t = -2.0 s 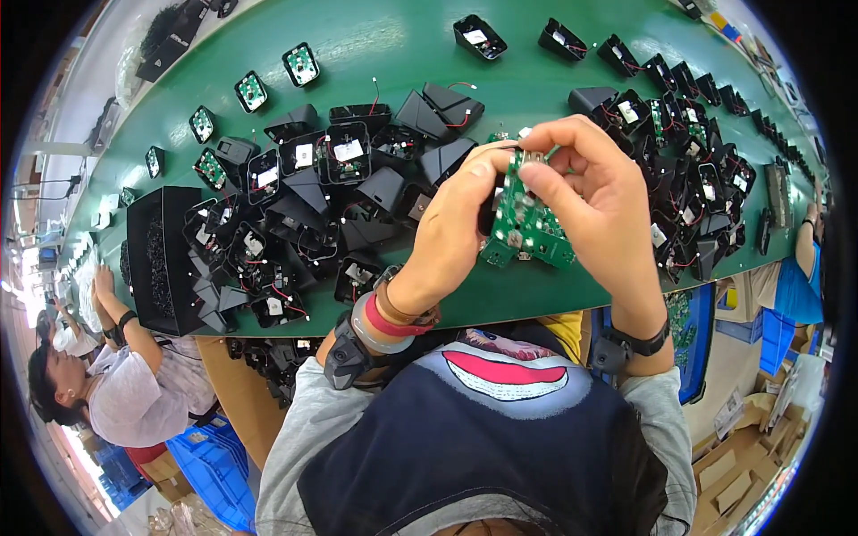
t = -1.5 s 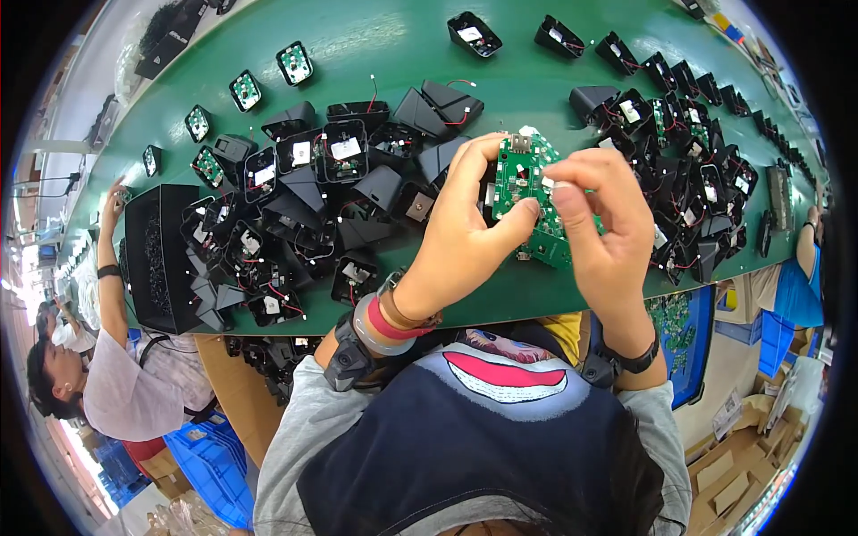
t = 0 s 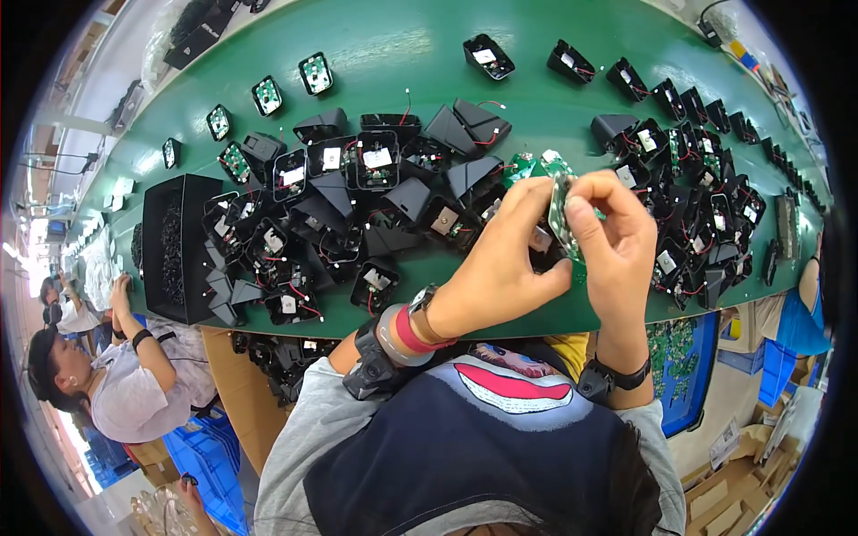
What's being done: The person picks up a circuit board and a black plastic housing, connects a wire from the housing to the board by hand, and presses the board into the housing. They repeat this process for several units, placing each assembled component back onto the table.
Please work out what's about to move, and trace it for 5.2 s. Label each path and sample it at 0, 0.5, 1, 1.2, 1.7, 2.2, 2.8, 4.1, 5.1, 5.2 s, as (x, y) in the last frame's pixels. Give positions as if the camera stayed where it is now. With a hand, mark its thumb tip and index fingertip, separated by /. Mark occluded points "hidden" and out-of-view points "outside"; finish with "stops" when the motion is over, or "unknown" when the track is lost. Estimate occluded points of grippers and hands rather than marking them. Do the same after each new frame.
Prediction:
green circuit board: (563, 214) (537, 229) (533, 229) (531, 230) (538, 232) (545, 234) (561, 227) (349, 79) (356, 67) (356, 67)
black plastic housing: (542, 241) (556, 246) (524, 224) (522, 228) (525, 229) (528, 230) (541, 220) (348, 84) (355, 70) (355, 70)
black plastic housing: (488, 56) (488, 56) (488, 56) (488, 56) (488, 56) (488, 56) (488, 56) (488, 56) (470, 178) (471, 183)
left hand: (564, 263)/(562, 180) (570, 274)/(563, 192) (559, 258)/(553, 181) (557, 258)/(553, 182) (548, 250)/(558, 185) (570, 273)/(572, 187) (551, 262)/(551, 143) (347, 69)/(368, 65) (473, 151)/(474, 93) (466, 165)/(482, 133)
right hand: (565, 205)/(563, 206) (567, 225)/(569, 216) (559, 235)/(556, 225) (555, 241)/(552, 218) (551, 245)/(550, 207) (577, 241)/(574, 188) (566, 214)/(569, 187) (588, 276)/(586, 269) (552, 181)/(560, 154) (550, 180)/(561, 151)

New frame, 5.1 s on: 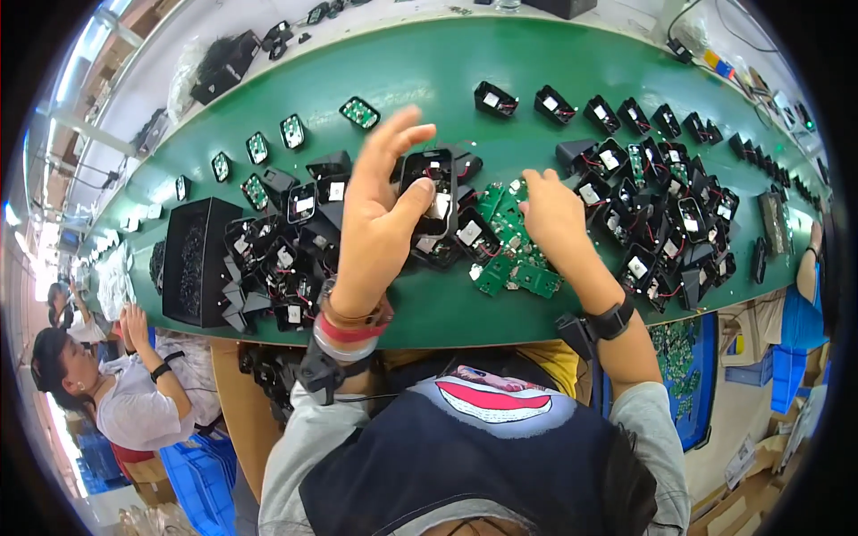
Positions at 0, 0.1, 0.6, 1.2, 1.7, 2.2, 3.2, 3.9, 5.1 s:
green circuit board: hidden (525, 194) (498, 197) (486, 196) (497, 212) (503, 218) (515, 237) (515, 224) (517, 235)
black plastic housing: (428, 192) (437, 199) (465, 199) (491, 244) (476, 234) (484, 232) (490, 247) (501, 236) (503, 235)
left hand: (431, 173)/(431, 131) (432, 188)/(444, 161) (489, 208)/(493, 189) (491, 220)/(497, 185) (504, 248)/(493, 166) (523, 268)/(496, 176) (520, 303)/(524, 198) (534, 272)/(514, 188) (521, 254)/(521, 200)
right hand: (526, 207)/(532, 182) (523, 206)/(531, 179) (494, 213)/(491, 174) (490, 204)/(492, 188) (500, 198)/(510, 178) (519, 210)/(516, 200) (513, 246)/(520, 184) (523, 235)/(533, 212) (526, 234)/(529, 221)

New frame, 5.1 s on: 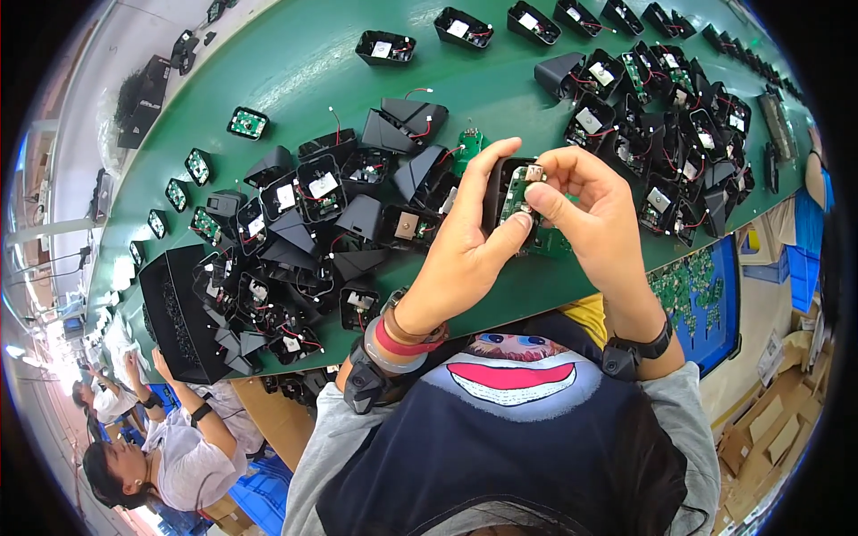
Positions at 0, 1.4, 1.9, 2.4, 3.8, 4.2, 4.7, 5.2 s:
green circuit board: (520, 197) (545, 215) (520, 200) (521, 203) hidden (283, 116) hidden hidden
black plastic housing: (501, 196) (514, 218) (498, 202) (510, 206) (423, 192) (278, 117) hidden hidden
pair of black plastic housings: (385, 48) (385, 48) (385, 48) (385, 48) (385, 48) (385, 48) (417, 28) outside
left hand: (530, 221)/(514, 149) (558, 288)/(527, 164) (530, 236)/(512, 141) (527, 234)/(518, 146) (436, 216)/(405, 150) (283, 127)/(289, 99) (369, 61)/(427, 34) (321, 67)/(330, 27)
right hand: (532, 194)/(531, 174) (573, 183)/(563, 176) (528, 187)/(528, 159) (532, 200)/(529, 173) (582, 201)/(586, 141) (592, 232)/(590, 224) (583, 251)/(581, 246) (583, 255)/(580, 250)

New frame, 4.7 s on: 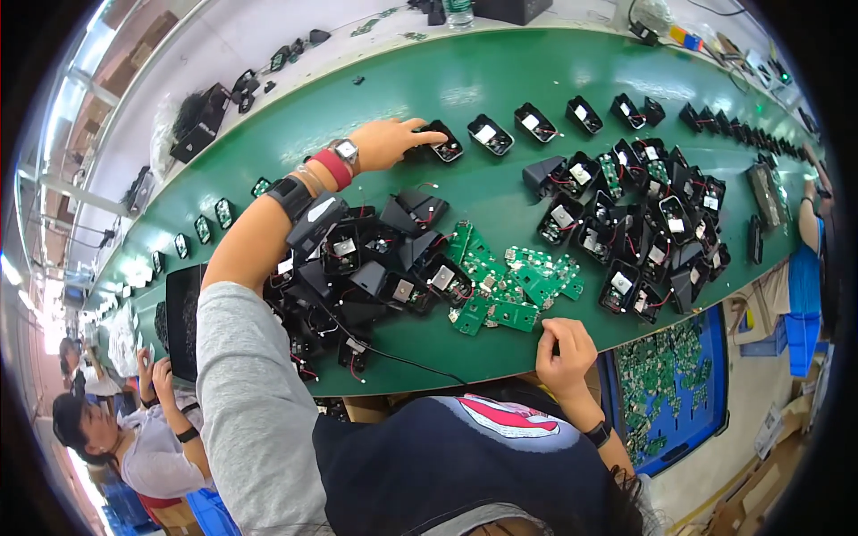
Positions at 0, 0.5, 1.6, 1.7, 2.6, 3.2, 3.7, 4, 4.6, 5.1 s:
pair of black plastic housings: (429, 142) (372, 152) hidden hidden hidden hidden hidden hidden hidden hidden
black plastic housing: (491, 134) (491, 134) (491, 134) (491, 134) (520, 143) (434, 264) (443, 267) (447, 272) (453, 294) (452, 288)
green circuit board: hidden hidden hidden hidden hidden (568, 277) (570, 251) (555, 230) (484, 251) (469, 255)
left hand: (399, 150)/(447, 134) (360, 156)/(370, 126) (210, 353)/(193, 341) (216, 304)/(202, 285) (499, 148)/(509, 120) (431, 241)/(437, 202) (445, 246)/(458, 221) (447, 242)/(464, 233) (461, 249)/(475, 258) (438, 248)/(460, 230)
right hand: (553, 330)/(549, 325) (552, 333)/(548, 328) (534, 333)/(529, 333) (536, 335)/(531, 334) (534, 339)/(530, 338) (577, 284)/(582, 261) (574, 262)/(582, 236) (561, 242)/(568, 218) (492, 233)/(491, 209) (490, 242)/(499, 232)

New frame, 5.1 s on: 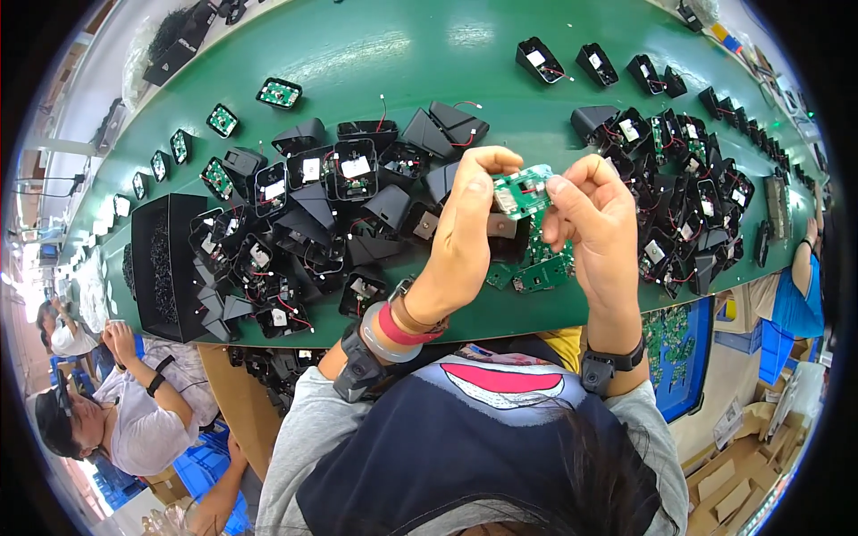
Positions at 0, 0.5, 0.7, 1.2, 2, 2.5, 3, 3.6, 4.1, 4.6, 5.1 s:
black plastic housing: (504, 230) (522, 245) (522, 252) (519, 239) (513, 216) (503, 212) (509, 244) (510, 228) (492, 203) stops
green circuit board: (523, 192) (519, 189) (522, 198) (515, 212) (525, 214) (518, 208) (524, 236) (513, 223) (509, 201) stops
left hand: (491, 178)/(515, 160) (516, 204)/(527, 155) (518, 207)/(520, 140) (546, 243)/(538, 167) (529, 249)/(527, 149) (524, 237)/(528, 152) (513, 227)/(557, 172) (507, 222)/(549, 159) (510, 228)/(514, 142) (507, 219)/(510, 142) (510, 230)/(505, 143)
right hand: (550, 181)/(557, 172) (567, 243)/(565, 223) (546, 204)/(548, 191) (545, 215)/(544, 192) (549, 228)/(564, 182) (540, 244)/(553, 226) (541, 234)/(569, 196) (542, 214)/(561, 187) (534, 207)/(535, 195) (517, 202)/(529, 189) (520, 205)/(530, 195)

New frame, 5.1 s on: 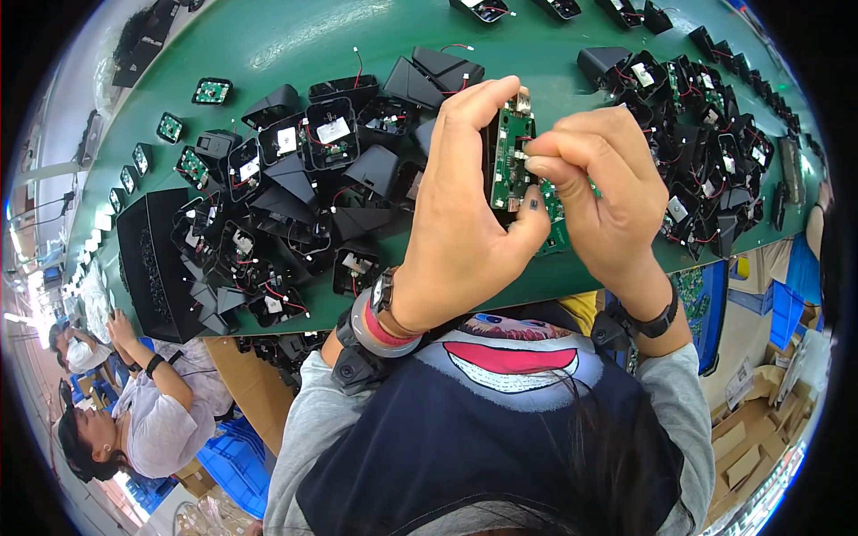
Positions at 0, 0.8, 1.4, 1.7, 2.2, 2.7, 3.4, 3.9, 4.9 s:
black plastic housing: (491, 158) (541, 148) (527, 149) (514, 146) (525, 162) (288, 48) stops
green circuit board: (513, 151) (577, 197) (532, 143) (516, 142) (533, 157) (293, 45) (282, 41) stops
pair of black plastic housings: (556, 7) (556, 7) (556, 7) (556, 7) (556, 7) (556, 7) outside (325, 384) hidden
left hand: (519, 187)/(506, 83) (550, 205)/(590, 114) (529, 173)/(516, 59) (504, 161)/(503, 67) (518, 175)/(475, 80) (287, 50)/(298, 13) (433, 12)/outside (339, 375)/(326, 383) (564, 10)/(584, 4)
right hand: (529, 157)/(541, 145) (584, 152)/(576, 109) (540, 126)/(538, 81) (554, 139)/(534, 98) (570, 155)/(560, 111) (637, 260)/(633, 250) (580, 237)/(577, 231) (564, 235)/(557, 228) (556, 261)/(556, 255)

